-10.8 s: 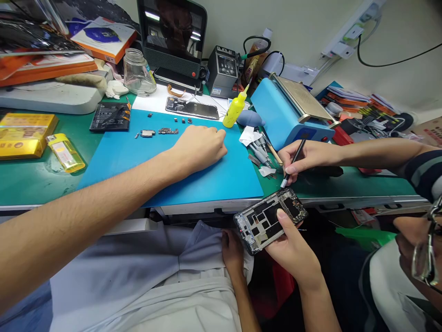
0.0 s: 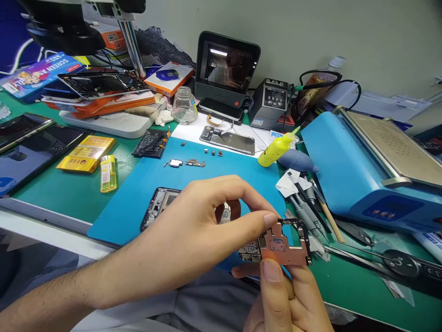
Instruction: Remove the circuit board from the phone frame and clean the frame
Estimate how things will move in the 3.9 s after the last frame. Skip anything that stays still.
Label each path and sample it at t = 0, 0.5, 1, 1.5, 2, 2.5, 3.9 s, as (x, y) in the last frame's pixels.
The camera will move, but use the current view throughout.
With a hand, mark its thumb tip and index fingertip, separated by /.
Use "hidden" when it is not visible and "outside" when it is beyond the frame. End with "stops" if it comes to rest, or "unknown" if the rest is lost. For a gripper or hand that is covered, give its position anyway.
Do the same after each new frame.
phone main circuit board: (278, 245) (280, 253) (292, 272) (243, 261) (221, 287) (222, 326) (211, 328)
left hand: (277, 210)/(273, 225) (281, 222)/(282, 241) outside/(321, 298) (235, 302)/(254, 277) (202, 309)/(223, 317) outside/(221, 318) outside/(210, 284)

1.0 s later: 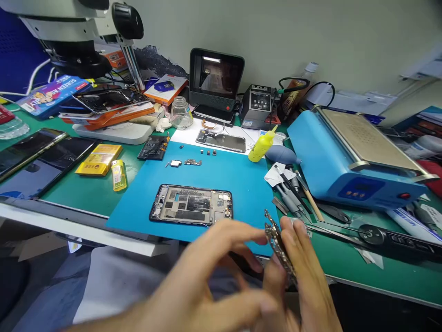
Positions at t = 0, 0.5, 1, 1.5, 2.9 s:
phone main circuit board: (280, 247) (237, 241) (220, 264) (222, 292) (214, 297)
left hand: (281, 311)/(281, 241) (224, 253)/(240, 239) (202, 264)/(219, 273) (205, 321)/(216, 270) (202, 330)/(209, 251)
right hand: (268, 257)/(287, 225) (246, 266)/(265, 263) (249, 274)/(243, 255) (252, 287)/(236, 272) (244, 280)/(248, 252)

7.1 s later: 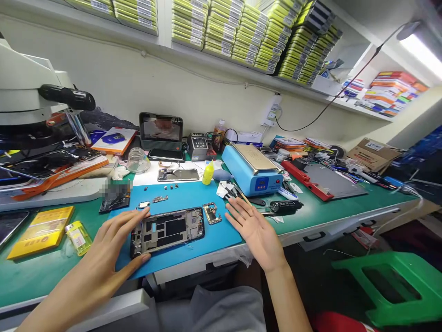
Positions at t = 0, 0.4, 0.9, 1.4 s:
right hand: (253, 202)/(237, 198) (250, 201)/(236, 195) (250, 201)/(236, 195) (239, 209)/(232, 206)

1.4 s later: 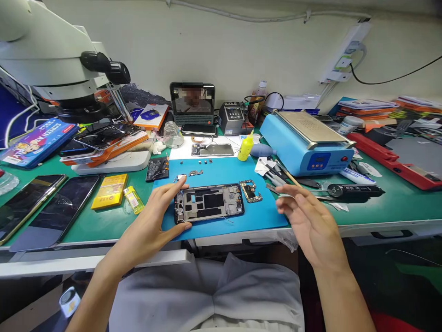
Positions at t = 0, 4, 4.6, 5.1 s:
black phone frame: (209, 203) (204, 184) (202, 199) (206, 203)
left hand: (185, 214)/(182, 176) (218, 218)/(172, 137) (180, 219)/(163, 181) (176, 215)/(174, 196)

